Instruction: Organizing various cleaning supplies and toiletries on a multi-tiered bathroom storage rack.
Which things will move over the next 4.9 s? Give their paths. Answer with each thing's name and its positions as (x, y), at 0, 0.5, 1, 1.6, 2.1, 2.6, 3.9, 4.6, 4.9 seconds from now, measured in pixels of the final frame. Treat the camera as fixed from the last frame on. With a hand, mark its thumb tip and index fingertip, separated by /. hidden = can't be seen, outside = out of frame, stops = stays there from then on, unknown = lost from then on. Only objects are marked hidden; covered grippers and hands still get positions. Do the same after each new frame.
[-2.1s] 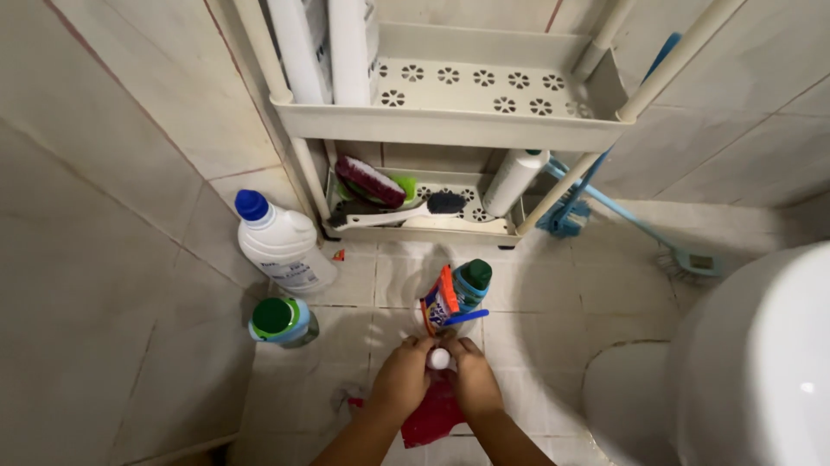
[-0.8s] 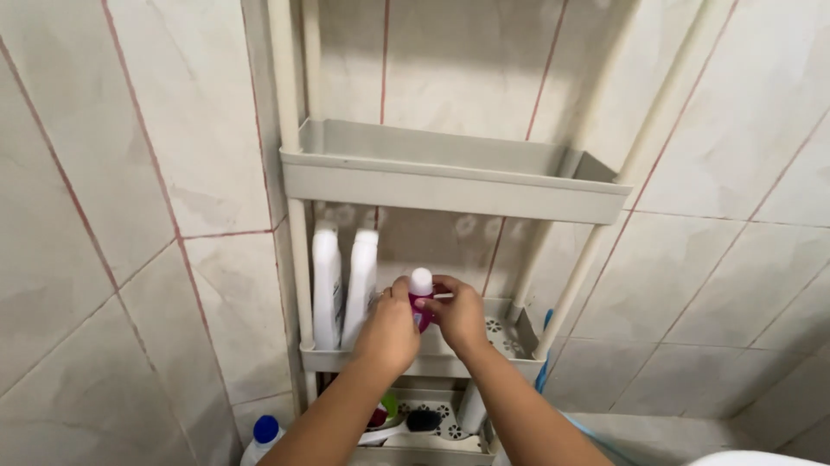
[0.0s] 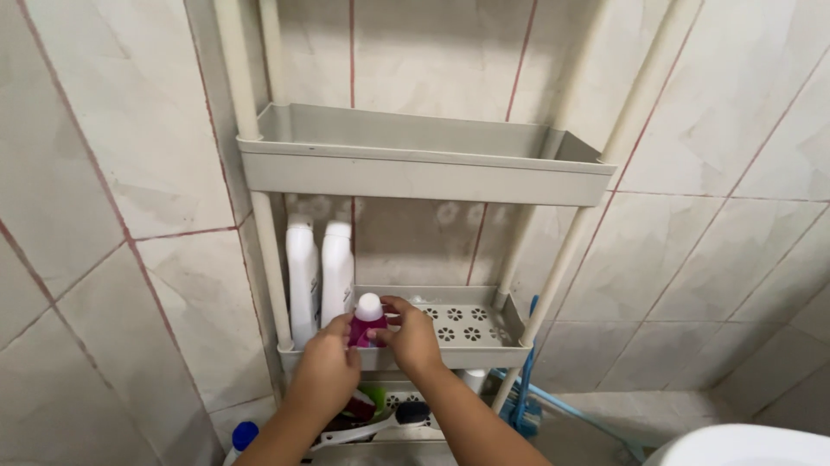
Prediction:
light blue bottle with green cap: outside outside outside outside outside outside (392, 278) (389, 272) (389, 272)
left hand: (351, 348)/(349, 316) (349, 358)/(362, 323) outside outside outside outside/(318, 461) (384, 273)/(370, 266) (383, 300)/(383, 277) (405, 415)/(410, 392)
right hand: (371, 336)/(380, 300) (408, 347)/(412, 314) outside/(329, 465) outside outside outside/(338, 464) (392, 287)/(396, 255) (419, 311)/(428, 277) (462, 396)/(458, 366)

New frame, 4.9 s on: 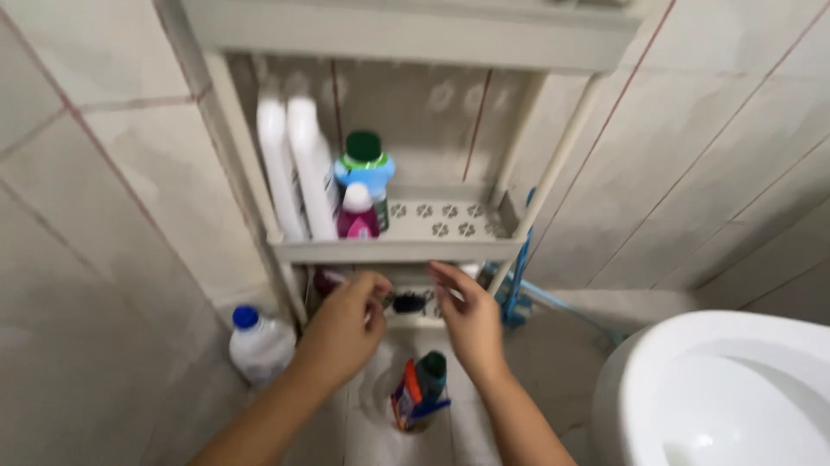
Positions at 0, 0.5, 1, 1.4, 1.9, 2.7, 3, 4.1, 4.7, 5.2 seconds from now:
clear cup holding shampoo, sachet and razor: (418, 395) (418, 395) (420, 389) (423, 382) (477, 242) (454, 176) (471, 184) (489, 182) stops
pink refill pouch: outside outside outside outside outside outside outside outside outside (423, 373)
left hand: (376, 309)/(381, 287) (379, 406)/(367, 372) (388, 407)/(385, 380) (387, 397)/(386, 370) (429, 249)/(425, 227) (423, 183)/(421, 176) (430, 193)/(425, 190) (431, 349)/(439, 314) outside (388, 362)/(394, 342)
right hand: (436, 291)/(434, 263) (453, 413)/(472, 390) (434, 419)/(436, 401) (441, 404)/(441, 391) (505, 259)/(496, 260) (479, 193)/(478, 201) (465, 207)/(476, 204) (482, 387)/(454, 351) outside (457, 372)/(451, 358)

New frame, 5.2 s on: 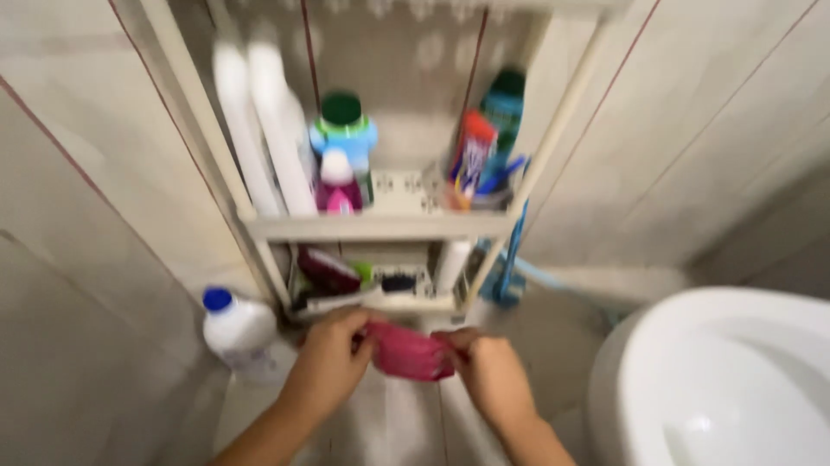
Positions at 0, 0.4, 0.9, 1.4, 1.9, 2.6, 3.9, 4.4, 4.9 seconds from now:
pink refill pouch: (410, 352) (440, 157) (403, 179) (401, 173) (399, 166) stops
white double-ended brush with black bristles: (361, 295) (361, 295) (361, 295) (361, 295) (361, 295) (361, 295) (366, 280) (355, 356) (355, 369)
left hand: (373, 341)/(380, 320) (404, 118)/(406, 101) (407, 119)/(398, 118) (408, 160)/(406, 140) (340, 283)/(341, 268) (337, 305)/(338, 282) (342, 287)/(345, 282) (339, 359)/(346, 348) (335, 369)/(343, 354)
right hand: (445, 353)/(438, 338) (465, 161)/(468, 141) (416, 162)/(416, 151) (427, 176)/(426, 159) (435, 281)/(428, 267) (416, 314)/(410, 288) (400, 317)/(387, 286) (379, 360)/(371, 353) (384, 354)/(368, 344)

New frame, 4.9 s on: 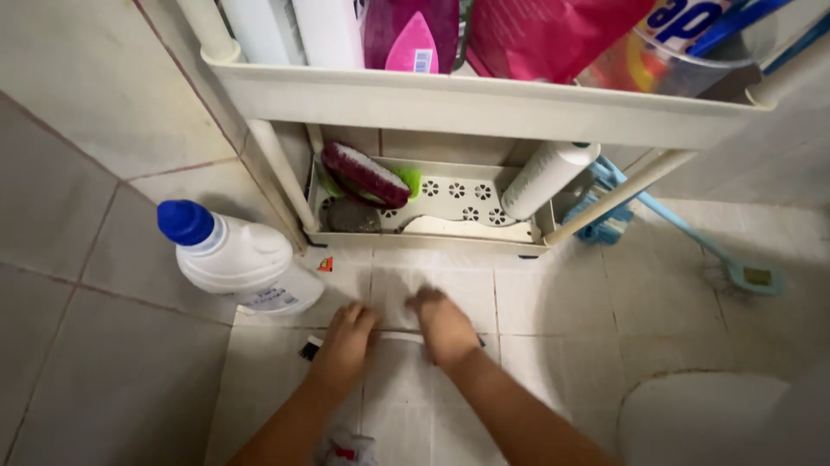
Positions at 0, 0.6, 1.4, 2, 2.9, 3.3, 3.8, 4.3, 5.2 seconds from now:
maroon scrub brush with handle: (366, 176) (369, 178) (368, 180) (404, 280) (378, 384) (384, 378) stops
lime green scrub brush: (406, 180) (406, 180) (406, 180) (406, 180) (406, 180) (406, 180) (406, 180) (390, 173) (436, 199)
left hand: (365, 332)/(376, 314) (365, 188)/(341, 168) (361, 194)/(349, 183) (391, 301)/(380, 289) (368, 404)/(346, 391) (358, 355)/(309, 326) (383, 203)/(379, 176) (377, 186)/(383, 160) (424, 224)/(429, 181)
right hand: (429, 319)/(408, 303) (389, 208)/(428, 188) (387, 199)/(393, 200) (452, 305)/(452, 291) (417, 407)/(418, 390) (434, 341)/(442, 318) (452, 232)/(450, 202) (454, 232)/(453, 202) (435, 231)/(452, 169)

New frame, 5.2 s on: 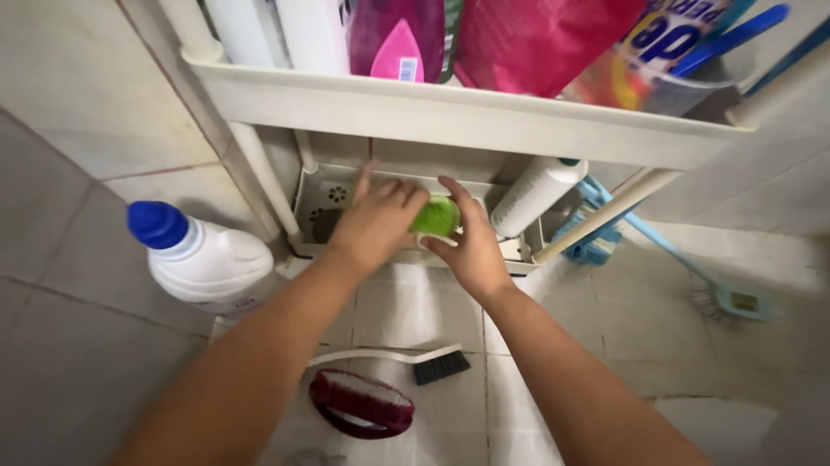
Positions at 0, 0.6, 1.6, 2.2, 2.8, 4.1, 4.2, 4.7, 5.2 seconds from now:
lime green scrub brush: (425, 215) (414, 391) (444, 424) stops
white bottle with green cap: (536, 194) (536, 194) (536, 194) (521, 201) (571, 273) (583, 324) stops
cream curved foot file: (448, 247) (448, 247) (448, 247) (448, 247) (448, 247) (442, 228) (443, 226) (438, 220) (423, 334)
left hand: (412, 239)/(419, 194) (407, 390)/(429, 374) (470, 389)/(484, 358) (485, 237)/(475, 177) (463, 277)/(465, 214) (405, 227)/(400, 216) (407, 227)/(402, 214) (405, 218)/(406, 206) (375, 323)/(386, 309)
right hand: (423, 247)/(442, 184) (429, 428)/(441, 373) (480, 385)/(515, 346) (518, 178)/(572, 155) (535, 286)/(600, 251) (495, 237)/(480, 225) (493, 233)/(476, 219) (481, 224)/(476, 216) (467, 350)/(462, 341)

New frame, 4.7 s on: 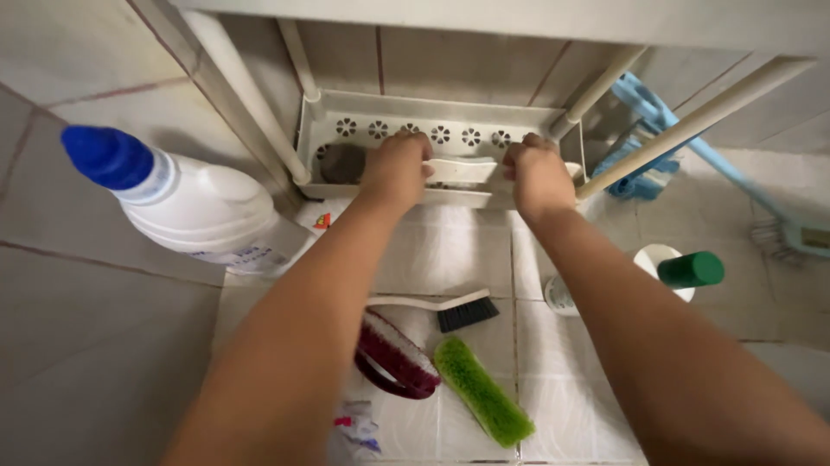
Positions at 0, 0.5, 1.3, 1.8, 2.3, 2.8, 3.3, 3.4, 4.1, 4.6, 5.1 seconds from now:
cream curved foot file: (464, 170) (452, 303) (450, 348) (460, 347) (460, 347) (460, 347) (460, 347) (460, 347) hidden hidden hidden
dark gray pumice stone: (342, 163) (342, 163) (342, 163) (342, 163) (342, 163) (338, 148) (419, 186) (457, 229) (494, 281) hidden hidden
left hand: (426, 170)/(426, 156) (396, 291)/(408, 275) (404, 326)/(411, 314) (364, 254)/(377, 227) (356, 222)/(331, 186) (358, 230)/(326, 177) (367, 250)/(339, 198) (379, 264)/(357, 213) (420, 301)/(423, 279) (605, 302)/(632, 243) unknown
right hand: (515, 172)/(508, 162) (502, 317)/(497, 306) (501, 361)/(491, 348) (427, 240)/(424, 213) (356, 180)/(372, 133) (359, 168)/(368, 147) (440, 191)/(455, 152) (471, 237)/(486, 201) (485, 290)/(492, 281) outside unknown

